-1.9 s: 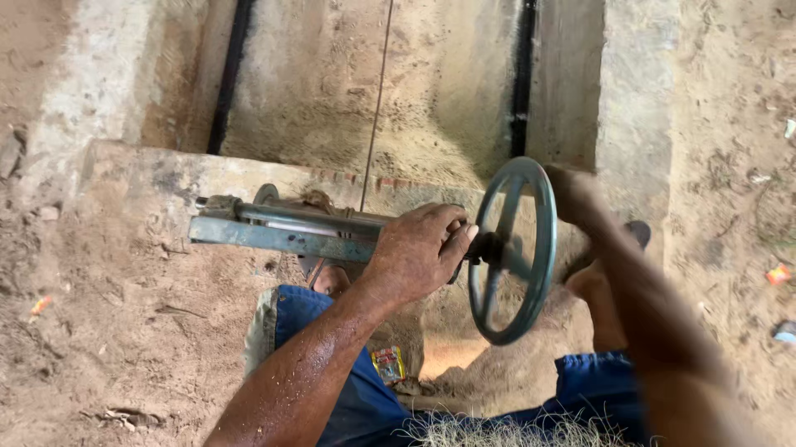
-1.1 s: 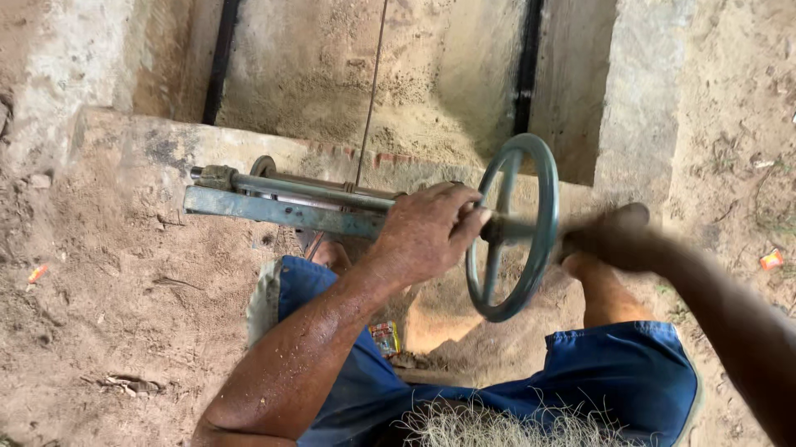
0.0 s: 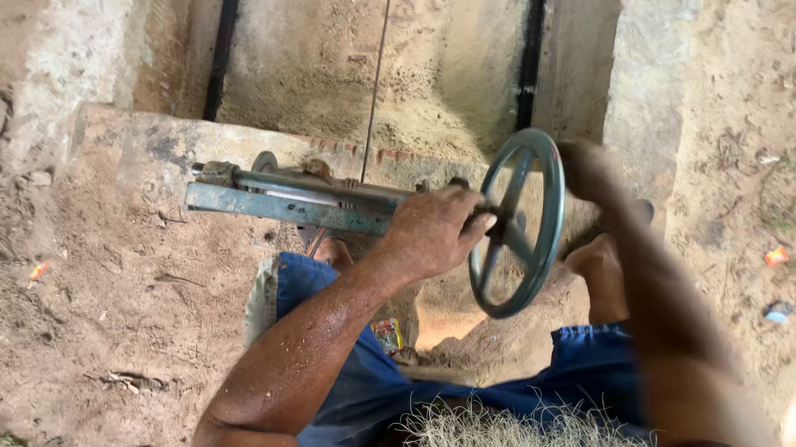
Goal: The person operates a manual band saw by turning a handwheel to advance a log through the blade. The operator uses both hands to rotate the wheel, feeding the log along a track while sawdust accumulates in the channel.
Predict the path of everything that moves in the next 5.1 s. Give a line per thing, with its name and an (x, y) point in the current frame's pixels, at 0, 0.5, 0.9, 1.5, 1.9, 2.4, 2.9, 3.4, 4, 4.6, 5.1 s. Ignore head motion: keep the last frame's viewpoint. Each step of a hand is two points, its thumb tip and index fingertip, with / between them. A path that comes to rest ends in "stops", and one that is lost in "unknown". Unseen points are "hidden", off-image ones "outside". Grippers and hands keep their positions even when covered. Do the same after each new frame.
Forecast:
blue-green metal handwheel: (515, 223) (519, 235) (516, 241) (512, 246) (513, 249) (515, 247) (520, 250) (526, 250) (529, 254) stops
left hand: (491, 223)/(477, 215) (508, 248)/(495, 229) (498, 262)/(489, 246) (506, 274)/(497, 253) (507, 274)/(497, 252) (506, 262)/(494, 246) (512, 274)/(500, 258) (527, 293)/(518, 272) (531, 300)/(519, 276) (529, 283)/(516, 266) (532, 274)/(519, 259)
right hand: (540, 170)/(532, 148) (482, 235)/(475, 222) (545, 300)/(532, 291) (527, 300)/(516, 293) (574, 230)/(567, 222) (514, 189)/(510, 182) (482, 253)/(473, 249) (524, 317)/(518, 315) (555, 310)/(550, 308) (578, 285)/(571, 281) (555, 201)/(554, 194)

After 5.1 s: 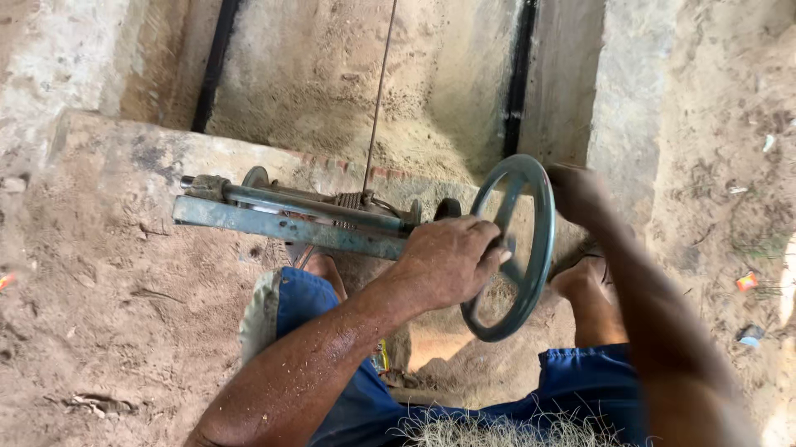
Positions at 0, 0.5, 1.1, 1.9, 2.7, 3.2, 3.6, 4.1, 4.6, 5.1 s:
blue-green metal handwheel: (509, 248) (508, 247) (510, 249) (505, 251) (505, 248) (507, 251) (509, 253) (512, 245) (513, 246) (525, 225)
left hand: (504, 259)/(489, 244) (500, 264)/(485, 250) (509, 282)/(496, 262) (499, 281)/(487, 261) (491, 235)/(477, 226) (490, 233)/(472, 227) (506, 229)/(488, 220) (508, 233)/(489, 218) (473, 227)/(463, 212) (494, 198)/(476, 195)
right hand: (532, 186)/(531, 180) (467, 216)/(467, 215) (517, 331)/(516, 330) (537, 195)/(540, 177) (531, 242)/(560, 201) (517, 246)/(547, 201) (514, 251)/(544, 210) (487, 331)/(492, 316) (525, 170)/(582, 149) (518, 283)/(522, 285)

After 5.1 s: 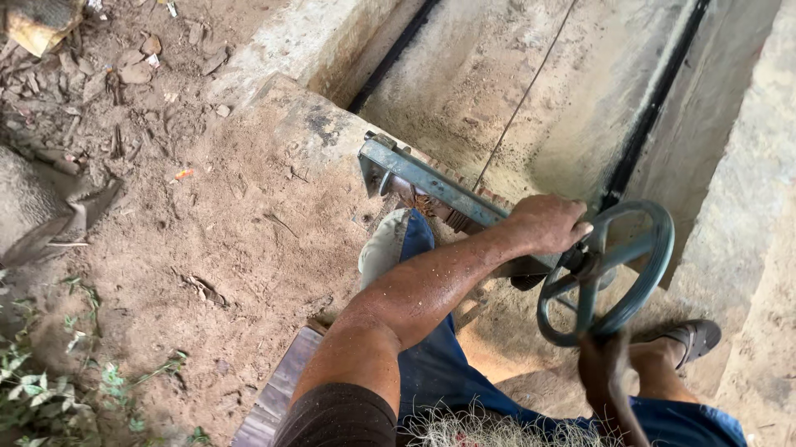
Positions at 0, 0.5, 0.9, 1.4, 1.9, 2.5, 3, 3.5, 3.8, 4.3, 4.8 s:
left hand: (583, 231)/(565, 226) (594, 227)/(577, 220) (604, 233)/(585, 225) (594, 234)/(576, 222) (586, 241)/(570, 231) (566, 261)/(546, 252) (553, 268)/(537, 254) (548, 270)/(536, 250) (548, 269)/(539, 250) (548, 267)/(538, 249) (544, 266)/(533, 247)
right hand: (580, 320)/(582, 325) (658, 209)/(709, 195) (658, 231)/(680, 217) (658, 226)/(685, 214) (662, 226)/(688, 213) (661, 229)/(686, 214) (657, 235)/(682, 220) stops

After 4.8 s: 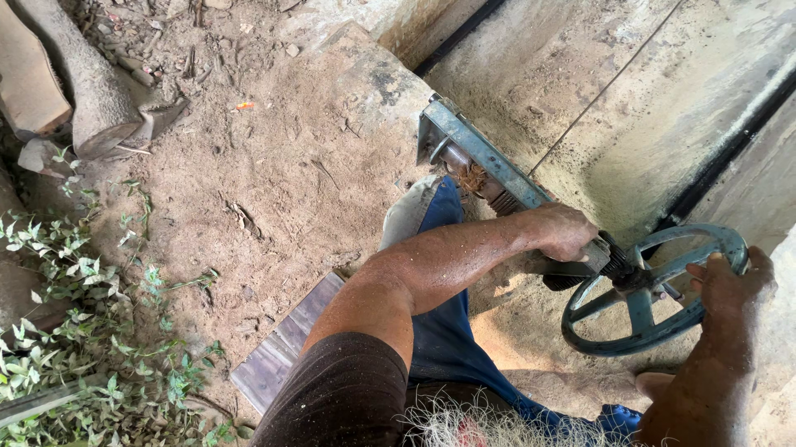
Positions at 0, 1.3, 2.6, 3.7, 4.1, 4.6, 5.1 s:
blue-green metal handwheel: (648, 287) (633, 284) (623, 286) (593, 300) (590, 300) stops
left hand: (583, 263)/(576, 242) (572, 262)/(556, 246) (570, 260)/(565, 242) (629, 308)/(627, 303) (613, 320)/(610, 310) (591, 319)/(589, 310) (581, 318)/(591, 307)
right hand: (718, 261)/(757, 250) (695, 235)/(686, 236) (686, 235)/(663, 242) (655, 254)/(649, 247) (648, 257)/(645, 252) (643, 260)/(640, 256) (642, 263)/(640, 260)

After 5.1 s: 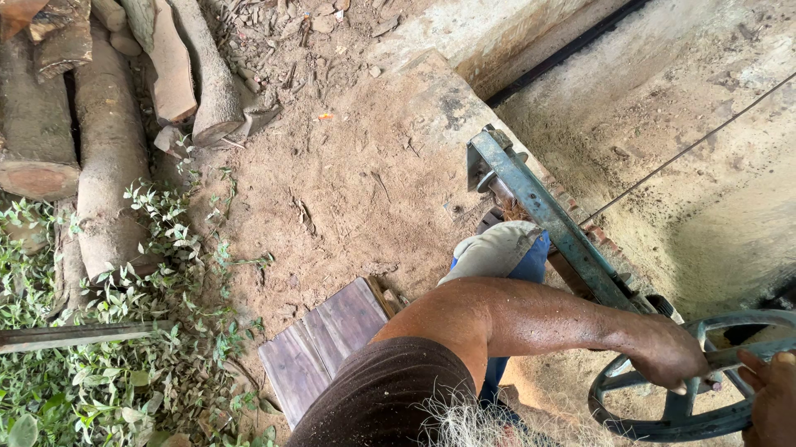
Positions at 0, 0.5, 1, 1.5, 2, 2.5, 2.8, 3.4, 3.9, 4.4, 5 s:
blue-green metal handwheel: (690, 372) (695, 374) (694, 373) (696, 374) (694, 375) (693, 375) (697, 374) (696, 369) (706, 370) (719, 367) (724, 371)
left hand: (681, 395)/(699, 385) (679, 398)/(679, 386) (677, 397)/(672, 381) (676, 397)/(672, 378) (675, 395)/(670, 377) (673, 394)/(674, 381) (668, 383)/(682, 379) (670, 382)/(666, 373) (666, 375)/(665, 370) (670, 372)/(659, 355) (674, 383)/(671, 367)
right hand: (788, 345)/(784, 341) (787, 350)/(781, 348) (786, 349)/(790, 346) (785, 355)/(792, 350) (780, 357)/(781, 349) (781, 351)/(777, 343) (784, 361)/(791, 356) (783, 343)/(785, 341) (787, 353)/outside outside outside

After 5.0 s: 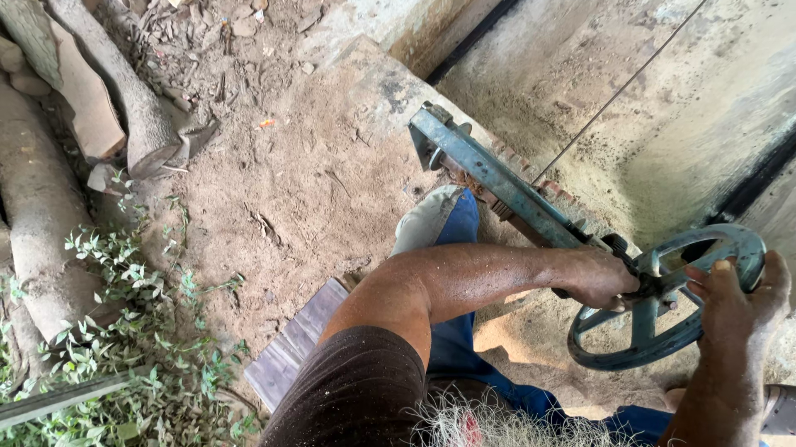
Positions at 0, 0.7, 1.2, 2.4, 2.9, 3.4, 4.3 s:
right hand: (724, 273)/(774, 263) (728, 270)/(780, 259) (733, 278)/(784, 266) (740, 273)/(786, 262) (736, 269)/(790, 258) (726, 242)/(719, 238) (736, 256)/(757, 245)

